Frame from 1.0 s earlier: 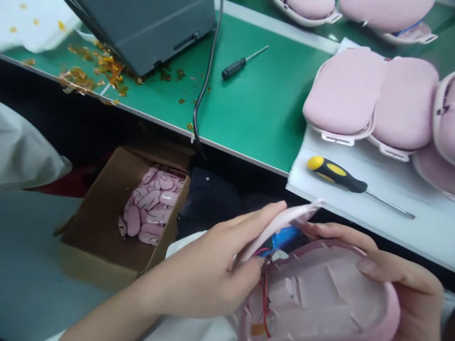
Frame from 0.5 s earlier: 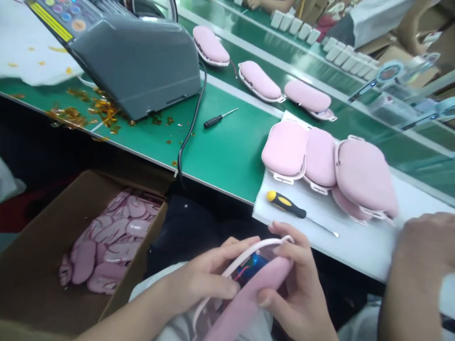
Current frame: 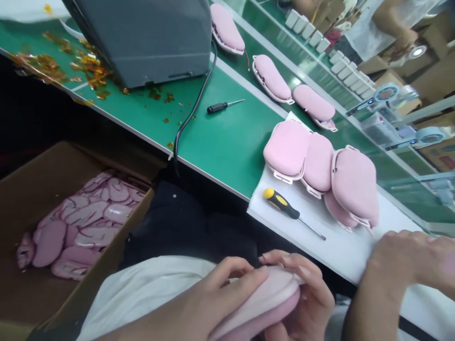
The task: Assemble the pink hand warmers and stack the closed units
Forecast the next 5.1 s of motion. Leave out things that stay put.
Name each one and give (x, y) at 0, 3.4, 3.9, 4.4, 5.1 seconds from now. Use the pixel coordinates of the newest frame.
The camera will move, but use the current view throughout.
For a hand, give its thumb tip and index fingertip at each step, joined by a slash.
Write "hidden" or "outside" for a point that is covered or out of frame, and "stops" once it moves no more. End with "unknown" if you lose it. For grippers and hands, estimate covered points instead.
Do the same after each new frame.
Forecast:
pink hand warmer: (259, 305) hidden hidden (236, 285) (224, 290)

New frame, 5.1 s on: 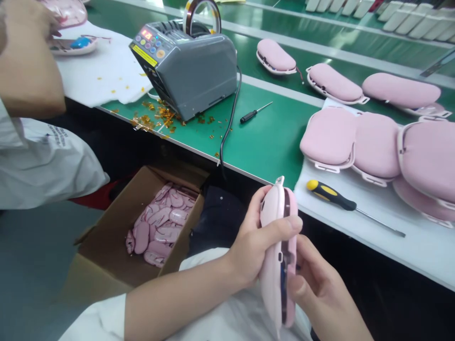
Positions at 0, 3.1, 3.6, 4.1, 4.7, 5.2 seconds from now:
pink hand warmer: (279, 256) (368, 279) (322, 231) (344, 196) (289, 127) (285, 119)
left hand: (296, 217)/(279, 193) (368, 213)/(370, 210) unknown
right hand: (290, 271)/(273, 229) (318, 211)/(279, 229) (365, 209)/(291, 222) outside/(367, 193) (327, 100)/(298, 131) (328, 93)/(291, 122)

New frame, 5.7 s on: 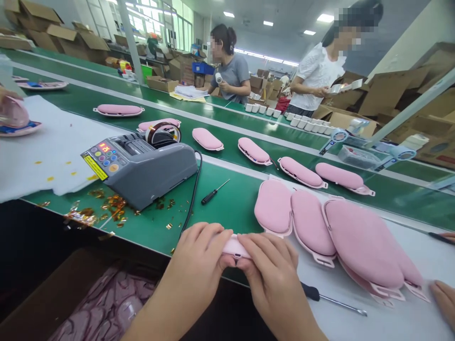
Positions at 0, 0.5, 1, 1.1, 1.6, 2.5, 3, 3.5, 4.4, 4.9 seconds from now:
pink hand warmer: (235, 249) (244, 204) (252, 203) (256, 203) (418, 160) (354, 150) (347, 148) stops
pink hand warmer: (254, 151) (254, 151) (254, 151) (254, 151) (254, 151) (271, 146) (233, 197) (239, 204) (276, 226) (252, 247)
pink hand warmer: (300, 172) (300, 172) (300, 172) (300, 172) (300, 172) (300, 172) (312, 171) (303, 189) (317, 209) (317, 209)
left hand: (228, 250)/(233, 238) (228, 224)/(238, 217) (235, 228)/(239, 217) (229, 224)/(239, 216) (276, 183)/(308, 174) (275, 136)/(267, 136) (244, 186)/(236, 175) (241, 193)/(233, 177) (303, 213)/(271, 182) (240, 211)/(263, 224)
right hand: (247, 255)/(239, 241) (252, 232)/(247, 219) (257, 230)/(255, 217) (257, 229)/(254, 218) (293, 207)/(291, 197) unknown

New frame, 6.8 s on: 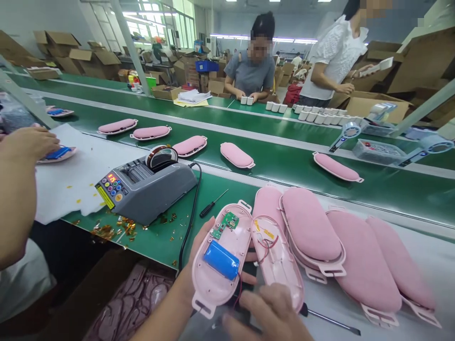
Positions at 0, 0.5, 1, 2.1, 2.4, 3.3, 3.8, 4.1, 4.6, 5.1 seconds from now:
pink hand warmer: (240, 258) (236, 240) (232, 246) (244, 256) (244, 254) (249, 261) (248, 263) (239, 256) (242, 259) (250, 252)
left hand: (217, 219)/(259, 240) (215, 217)/(247, 218) (219, 225)/(248, 234) (233, 236)/(250, 234) (234, 235)/(249, 215) (241, 245)/(248, 223) (238, 229)/(255, 240) (227, 218)/(247, 231) (237, 230)/(242, 223) (239, 231)/(241, 222)

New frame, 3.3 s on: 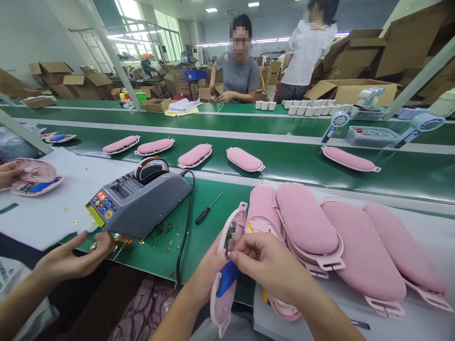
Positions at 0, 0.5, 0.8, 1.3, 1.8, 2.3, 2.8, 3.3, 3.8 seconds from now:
pink hand warmer: (240, 265) (241, 267) (232, 261) (237, 263) (245, 255) (251, 264) (247, 265) (251, 271) (251, 266)
left hand: (229, 249)/(241, 225) (229, 233)/(249, 242) (218, 222)/(239, 234) (229, 234)/(235, 226) (232, 234)/(235, 225) (232, 236)/(237, 238) stops
right hand: (234, 259)/(235, 268) (235, 246)/(230, 256) (244, 249)/(233, 246) (242, 238)/(237, 244) (269, 231)/(258, 219) (269, 241)/(266, 232) (243, 239)/(241, 243) stops

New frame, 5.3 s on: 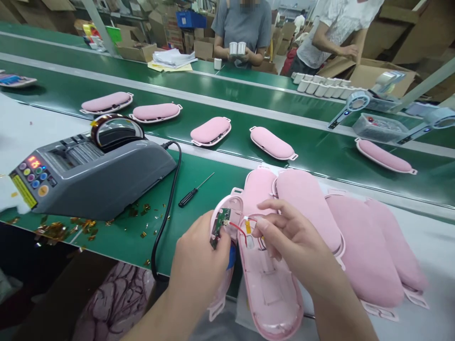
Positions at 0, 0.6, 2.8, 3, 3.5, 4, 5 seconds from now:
pink hand warmer: (245, 260) (243, 267) (244, 255) (230, 248) (223, 237) (231, 233) (225, 250)
left hand: (220, 230)/(226, 231) (221, 231)/(227, 228) (223, 227)/(216, 207) (229, 231)/(215, 199) (205, 208)/(200, 183) (222, 216)/(233, 208) (214, 253)/(226, 191)
right hand: (257, 221)/(256, 214) (242, 222)/(246, 240) (278, 263)/(276, 248) (247, 254)/(251, 235) (234, 242)/(247, 215) (238, 238)/(250, 213) (242, 245)/(238, 214)

